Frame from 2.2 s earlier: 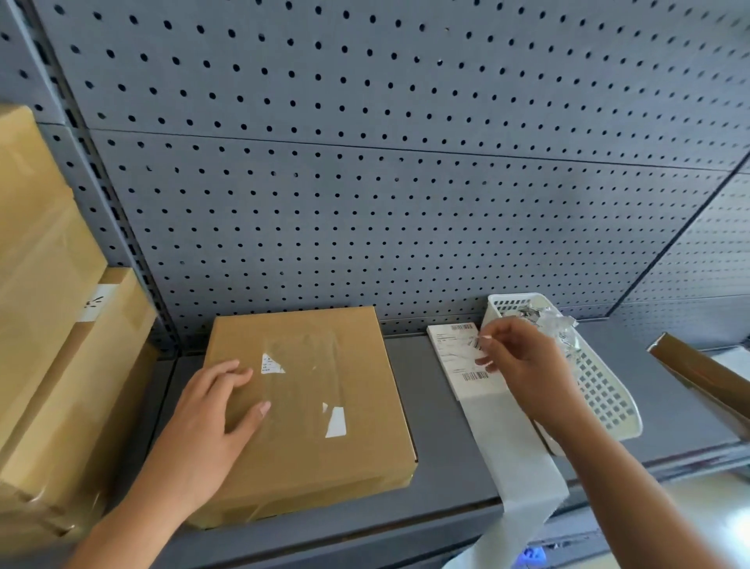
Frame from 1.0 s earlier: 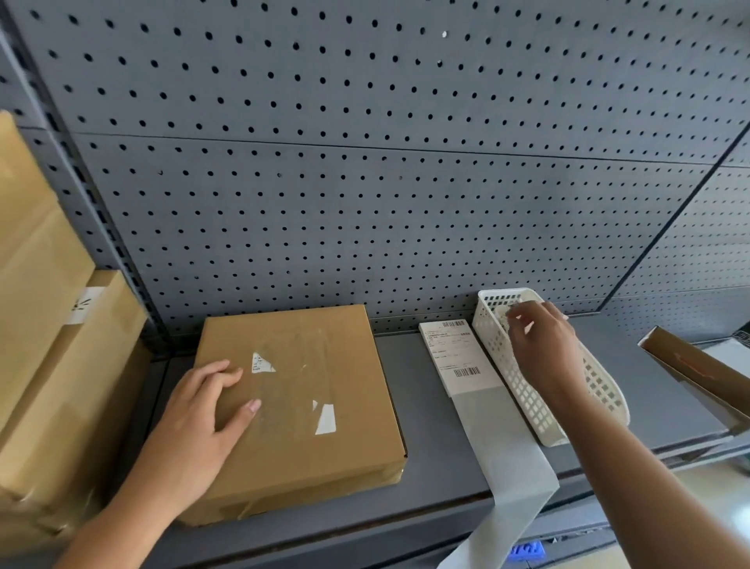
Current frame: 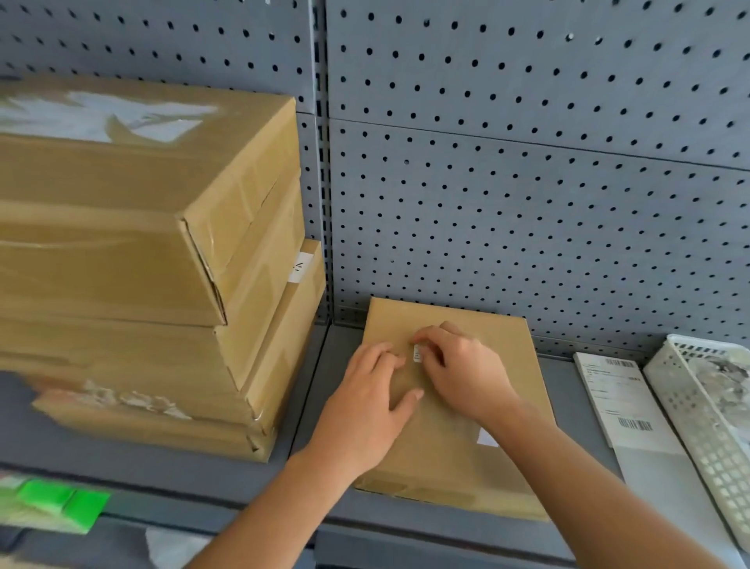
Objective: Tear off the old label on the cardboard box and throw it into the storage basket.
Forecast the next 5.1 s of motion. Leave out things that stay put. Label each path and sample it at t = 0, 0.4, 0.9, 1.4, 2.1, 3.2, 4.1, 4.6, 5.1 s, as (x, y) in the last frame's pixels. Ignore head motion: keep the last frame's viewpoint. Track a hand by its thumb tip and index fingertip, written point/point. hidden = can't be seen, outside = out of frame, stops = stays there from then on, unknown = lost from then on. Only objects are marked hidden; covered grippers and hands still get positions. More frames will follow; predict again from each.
triangular printed label scrap: (417, 353) (420, 355) (418, 354) (451, 349) (569, 375) outside hidden hidden hidden
right hand: (425, 344)/(413, 339) (429, 338)/(421, 342) (421, 349)/(415, 343) (464, 343)/(460, 346) (576, 375)/(578, 378) outside outside/(731, 385) (586, 380)/(570, 375) (490, 406)/(474, 408)

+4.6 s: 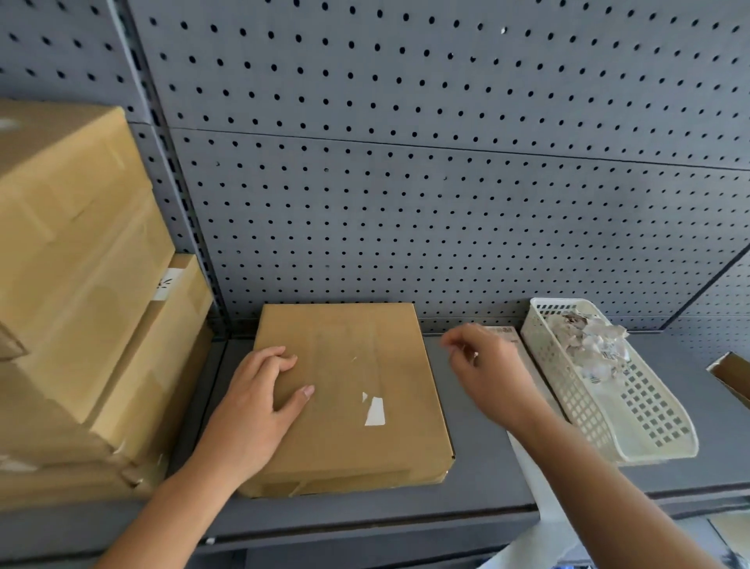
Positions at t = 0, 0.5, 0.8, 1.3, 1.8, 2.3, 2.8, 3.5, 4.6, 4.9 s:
right hand: (455, 348)/(441, 347) (375, 389)/(361, 393) (380, 388)/(367, 397) (374, 407)/(370, 412) (387, 401)/(376, 413) (383, 395)/(368, 399) (384, 392)/(370, 399) (384, 396)/(370, 403) stops

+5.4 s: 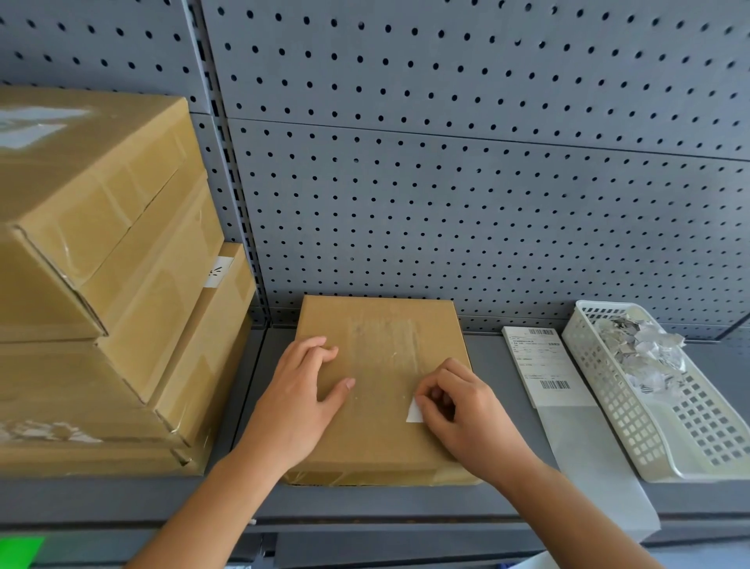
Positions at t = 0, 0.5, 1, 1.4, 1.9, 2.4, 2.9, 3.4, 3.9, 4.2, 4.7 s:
plain white label scrap: (414, 413) (414, 413) (414, 413) (416, 411) (417, 415) (416, 415) (443, 394) (580, 370) (690, 350) (653, 342) (687, 344)
right hand: (422, 400)/(418, 402) (421, 391)/(417, 395) (422, 393)/(420, 398) (425, 390)/(419, 395) (427, 396)/(424, 403) (422, 403)/(417, 402) (460, 388)/(455, 393) (569, 374)/(565, 367) (684, 346)/(670, 344) (658, 352)/(645, 347) (693, 350)/(681, 336)

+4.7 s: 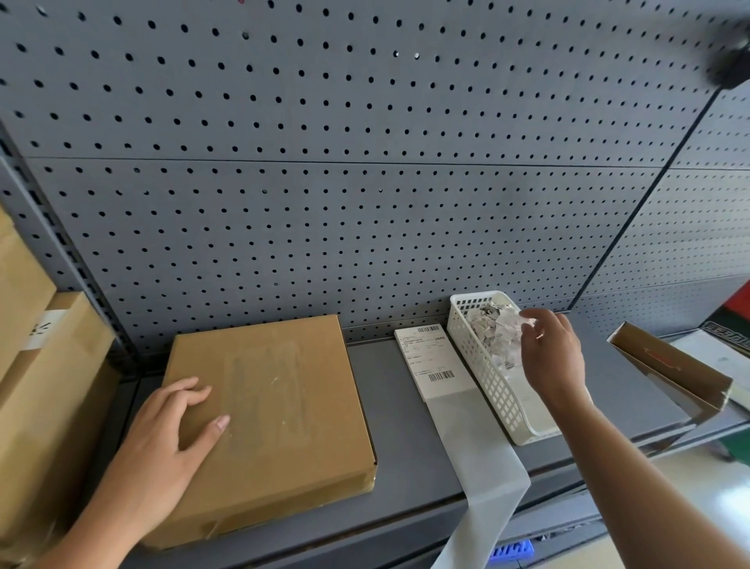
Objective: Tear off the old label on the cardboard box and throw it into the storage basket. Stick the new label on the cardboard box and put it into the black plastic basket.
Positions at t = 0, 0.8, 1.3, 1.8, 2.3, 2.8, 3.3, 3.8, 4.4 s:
new white shipping label: (432, 360) (432, 359) (438, 343) (439, 346) (461, 348) (454, 349) (460, 349) (463, 360) (467, 377)
long label backing strip: (475, 440) (464, 460) (456, 464) (457, 473) (454, 467) (452, 472) (462, 469) (460, 467) (460, 473)
left hand: (224, 421)/(213, 392) (217, 415)/(226, 398) (340, 410)/(348, 395) (437, 384)/(445, 390) (434, 391)/(440, 391) (436, 407)/(446, 399) (454, 390)/(449, 403) (436, 409)/(434, 424) (441, 397)/(442, 408)
right hand: (532, 324)/(523, 314) (447, 413)/(452, 390) (451, 392)/(447, 375) (458, 406)/(451, 386) (454, 406)/(448, 384) (444, 398)/(443, 400) (459, 387)/(459, 398) (479, 373)/(478, 385) (490, 366)/(486, 382)

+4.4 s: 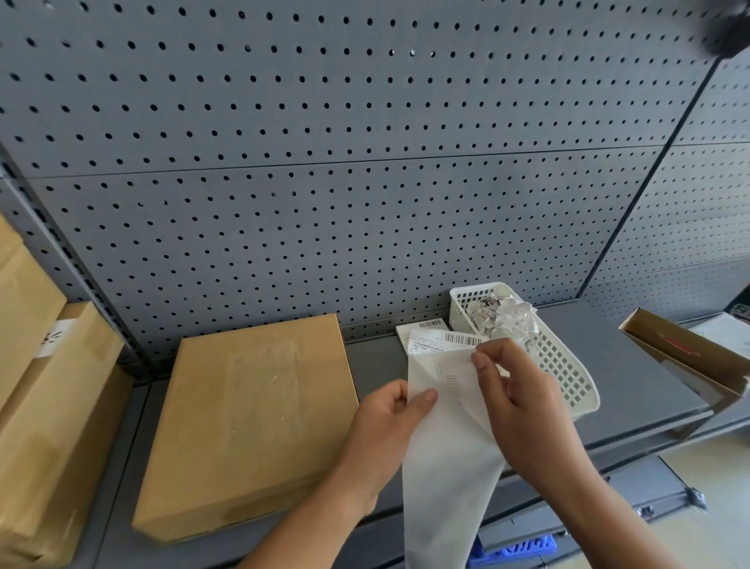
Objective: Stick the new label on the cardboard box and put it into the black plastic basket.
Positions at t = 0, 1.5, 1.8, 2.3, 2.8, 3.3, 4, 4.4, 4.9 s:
new white shipping label: (455, 368) (517, 379) (523, 377) (536, 380) (502, 359) (398, 358) (174, 385) (145, 400) (111, 400)
long label backing strip: (448, 463) (472, 458) (475, 464) (473, 465) (449, 400) stops
left hand: (433, 390)/(436, 400) (464, 380)/(463, 389) (466, 408)/(469, 417) (459, 435)/(456, 456) (445, 437)/(421, 407) (383, 340)/(415, 345) (283, 360)/(305, 348) (246, 372)/(266, 360) (224, 374)/(244, 370)
right hand: (477, 357)/(473, 372) (530, 335)/(525, 346) (547, 327)/(543, 338) (555, 322)/(548, 334) (552, 312)/(546, 319) (434, 356)/(430, 361) (347, 369)/(354, 361) (316, 377)/(321, 365) (293, 366)/(297, 352)

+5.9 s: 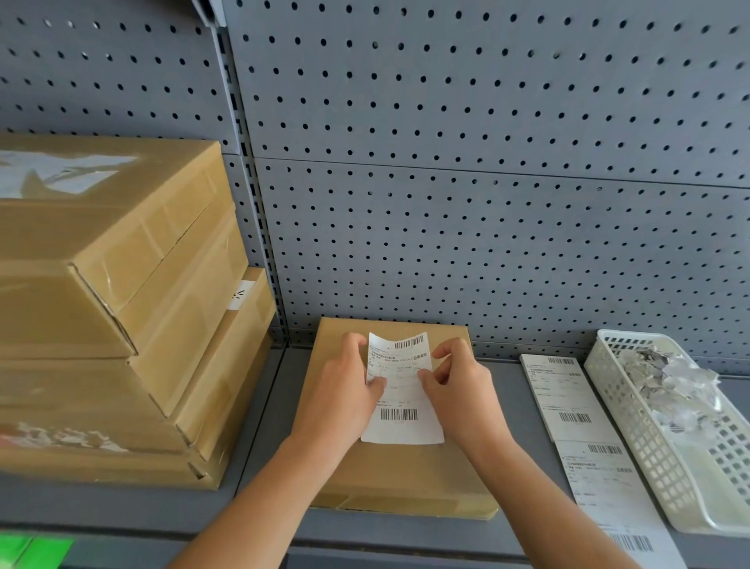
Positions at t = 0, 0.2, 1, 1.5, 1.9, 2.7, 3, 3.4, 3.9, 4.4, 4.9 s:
new white shipping label: (401, 389) (401, 391) (392, 398) (395, 405) stops
left hand: (381, 371)/(367, 339) (379, 373)/(368, 346) (386, 369)/(387, 334) (385, 379)/(383, 335) (382, 371)/(364, 330) (393, 398)/(396, 353) (388, 408)/(390, 358) (392, 403)/(370, 357) (392, 450)/(391, 386) (359, 454)/(344, 381) (354, 413)/(297, 371)
right hand: (427, 368)/(436, 356) (427, 369)/(435, 360) (409, 372)/(406, 348) (395, 376)/(391, 341) (405, 377)/(410, 339) (400, 414)/(388, 364) (403, 412)/(402, 365) (417, 412)/(426, 362) (396, 445)/(396, 409) (420, 450)/(444, 418) (464, 422)/(493, 392)

